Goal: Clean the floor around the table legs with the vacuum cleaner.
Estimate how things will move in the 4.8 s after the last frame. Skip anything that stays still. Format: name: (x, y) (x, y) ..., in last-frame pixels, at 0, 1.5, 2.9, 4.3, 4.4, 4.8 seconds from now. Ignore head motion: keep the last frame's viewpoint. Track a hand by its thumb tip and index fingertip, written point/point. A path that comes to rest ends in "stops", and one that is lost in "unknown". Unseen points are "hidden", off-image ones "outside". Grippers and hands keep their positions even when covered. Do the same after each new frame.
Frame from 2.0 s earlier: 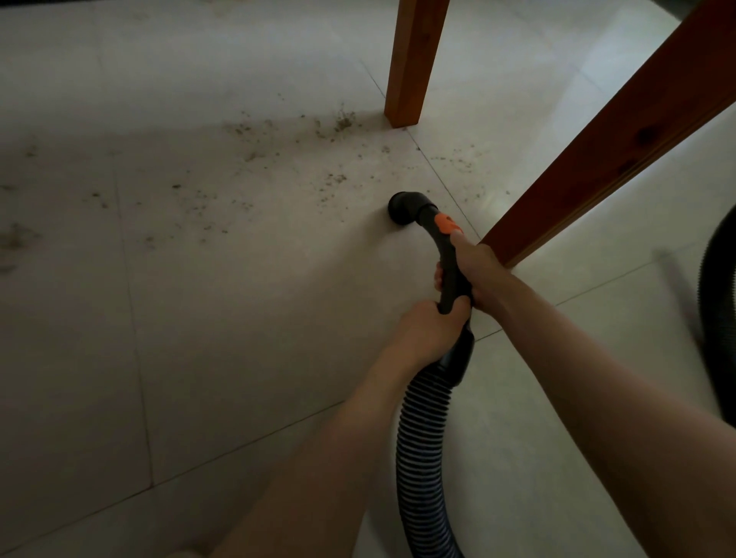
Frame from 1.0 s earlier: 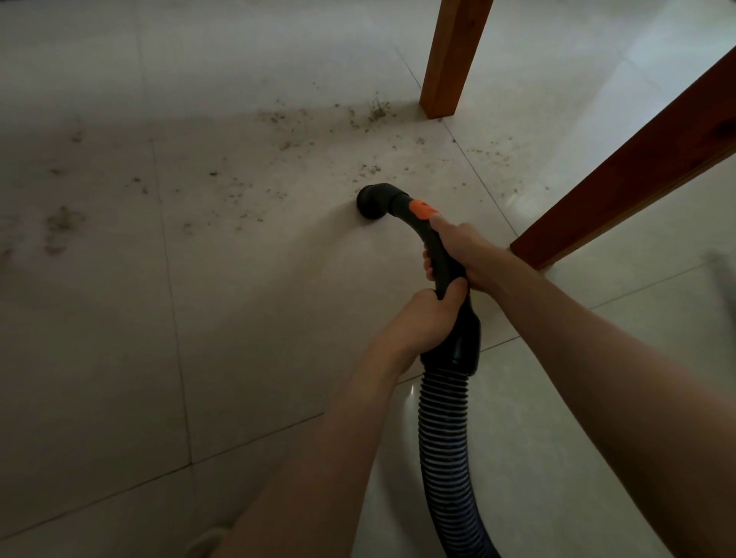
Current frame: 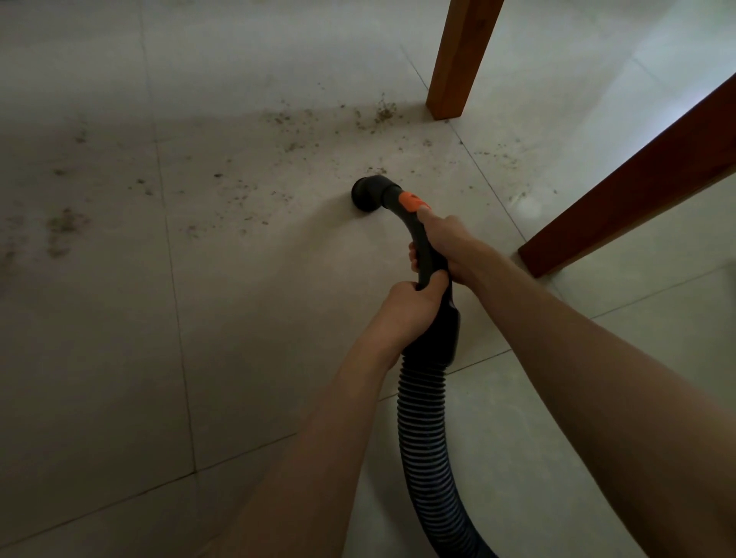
black vacuum hose with orange-trimmed handle and nozzle: (436, 322) (492, 312) (404, 237) (445, 228) (449, 228) (438, 229)
left hand: (445, 267)/(449, 302) (530, 273)/(506, 300) (442, 212)/(429, 237) (479, 197)/(468, 219) (483, 199)/(473, 219) (481, 202)/(470, 213)
right hand: (412, 205)/(410, 236) (536, 216)/(516, 239) (479, 180)/(468, 200) (517, 180)/(501, 197) (524, 181)/(506, 195) (522, 185)/(503, 200)

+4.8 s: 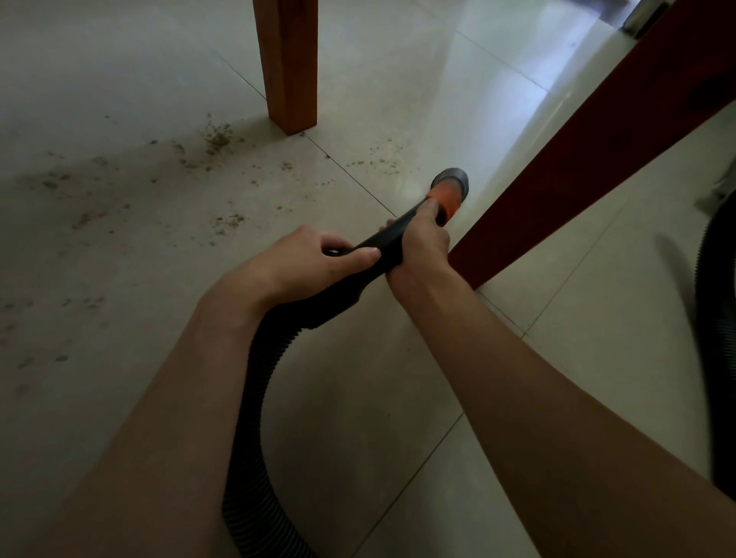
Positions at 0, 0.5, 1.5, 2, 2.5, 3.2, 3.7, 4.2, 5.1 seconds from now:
black vacuum hose with orange-trimmed handle and nozzle: (337, 290) (312, 310) (395, 263) (405, 277) (399, 272) (396, 295) (388, 318) (354, 301) (357, 260)
left hand: (382, 244)/(370, 256) (371, 278)/(350, 300) (419, 239)/(385, 249) (437, 264)/(406, 284) (429, 256)/(395, 272) (434, 275)/(398, 304) (438, 297)/(403, 332) (387, 264)/(368, 312) (370, 224)/(353, 271)
right hand: (423, 201)/(406, 226) (411, 227)/(390, 253) (439, 166)/(427, 194) (417, 187)/(410, 213) (412, 180)/(403, 204) (416, 191)/(414, 215) (383, 212)/(390, 235) (352, 176)/(362, 209) (361, 145)/(376, 182)

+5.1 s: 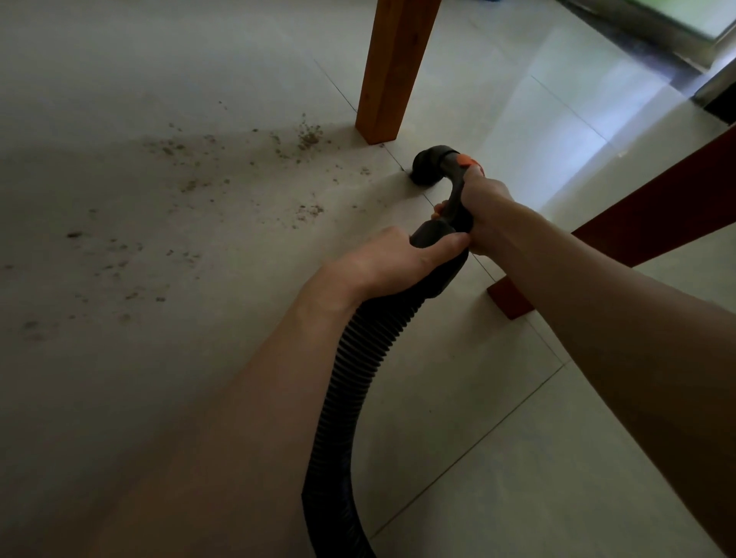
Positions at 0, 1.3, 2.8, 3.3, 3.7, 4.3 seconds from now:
black vacuum hose with orange-trimmed handle and nozzle: (434, 265) (469, 237) (461, 210) (455, 235) (454, 251) (413, 254)
left hand: (468, 234)/(434, 272) (479, 218)/(456, 234) (469, 208)/(444, 189) (452, 189)/(441, 229) (485, 212)/(452, 259) (430, 226)/(401, 258)
right hand: (457, 166)/(456, 200) (492, 156)/(493, 191) (477, 122)/(476, 158) (455, 146)/(451, 181) (439, 146)/(438, 180) (421, 152)/(413, 188)

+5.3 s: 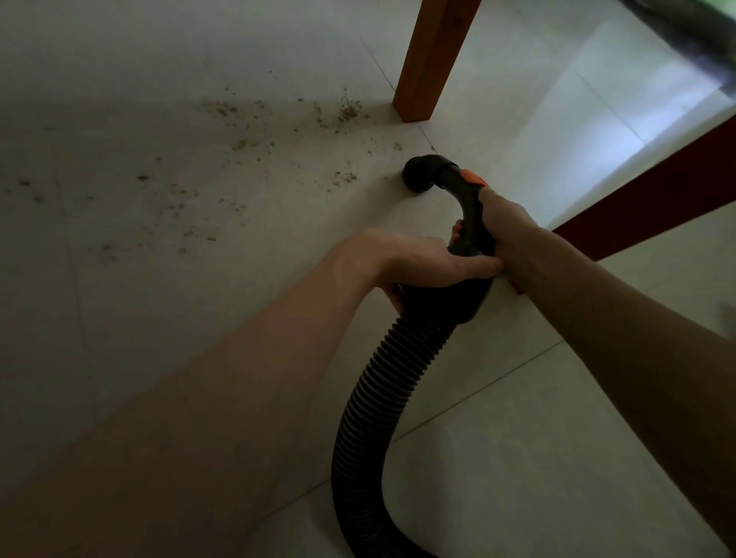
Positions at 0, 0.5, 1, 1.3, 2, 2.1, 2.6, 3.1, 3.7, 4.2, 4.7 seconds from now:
black vacuum hose with orange-trimmed handle and nozzle: (450, 291) (433, 247) (435, 250) (446, 267) (486, 286) (485, 289) (477, 294) (469, 275) (461, 275) (459, 270) (451, 267)
left hand: (498, 261)/(462, 297) (461, 214)/(432, 256) (461, 219)/(428, 247) (475, 244)/(426, 263) (525, 254)/(479, 312) (523, 258)/(479, 318) (515, 255)/(506, 329) (401, 219)/(390, 235) (491, 178)/(448, 204) (471, 172)/(441, 202) (464, 168)/(432, 198)
right hand: (467, 185)/(462, 219) (444, 142)/(444, 182) (450, 156)/(440, 194) (460, 191)/(433, 228) (474, 191)/(473, 224) (473, 191)/(469, 224) (452, 211)/(448, 241) (460, 217)/(449, 248) (479, 220)/(438, 246) (472, 209)/(428, 241) (463, 209)/(424, 238)

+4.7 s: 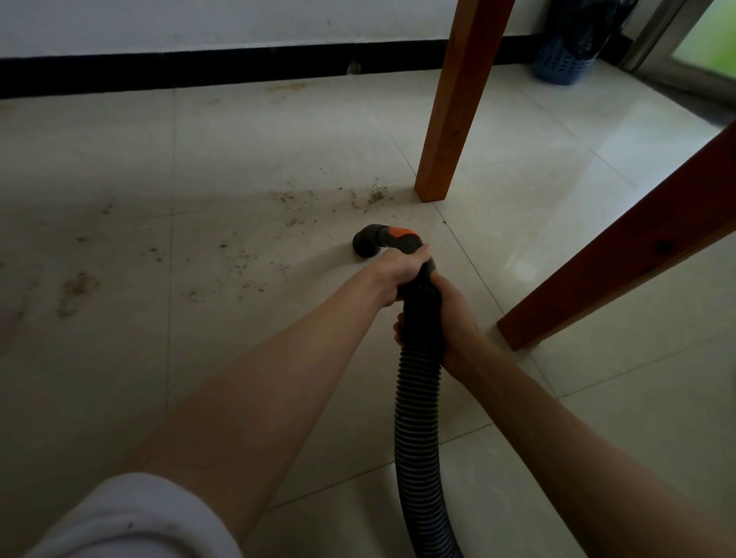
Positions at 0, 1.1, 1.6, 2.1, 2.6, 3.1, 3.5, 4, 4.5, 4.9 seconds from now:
black vacuum hose with orange-trimmed handle and nozzle: (422, 319) (439, 294) (443, 286) (430, 303) (392, 306) (384, 307) (385, 308) (376, 327) (373, 356) (372, 348)
left hand: (431, 246)/(416, 266) (446, 238)/(434, 250) (459, 230)/(448, 245) (437, 247)/(426, 258) (401, 248)/(397, 254) (392, 244)/(387, 256) (383, 250)/(380, 261) (364, 250)/(366, 274) (367, 279)/(370, 299) (363, 272)/(353, 294)
right hand: (422, 275)/(399, 296) (442, 256)/(418, 270) (452, 246)/(429, 260) (433, 262)/(405, 279) (397, 265)/(367, 282) (386, 262)/(357, 284) (371, 267)/(351, 290) (359, 286)/(336, 315) (358, 304)/(344, 328) (347, 298)/(333, 328)

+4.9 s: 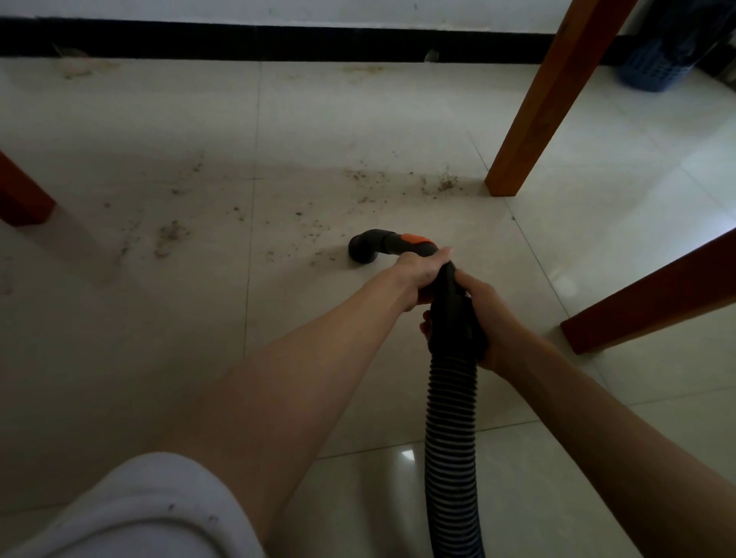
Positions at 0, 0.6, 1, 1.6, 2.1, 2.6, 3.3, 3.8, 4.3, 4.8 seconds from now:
black vacuum hose with orange-trimmed handle and nozzle: (453, 322) (437, 310) (425, 307) (439, 328) (435, 330) (423, 329) (368, 330) (331, 334) (372, 318) (327, 331)
left hand: (451, 249)/(433, 271) (438, 236)/(428, 262) (427, 235)/(420, 260) (432, 262)/(430, 274) (422, 262)/(421, 275) (409, 262)/(408, 276) (361, 252)/(362, 269) (323, 254)/(317, 273) (365, 243)/(351, 259) (317, 250)/(320, 266)
right hand: (443, 269)/(424, 296) (430, 259)/(413, 282) (417, 258)/(399, 280) (424, 276)/(405, 302) (415, 279)/(398, 307) (403, 280)/(389, 308) (355, 278)/(340, 306) (320, 281)/(308, 310) (365, 268)/(352, 294) (310, 276)/(302, 309)

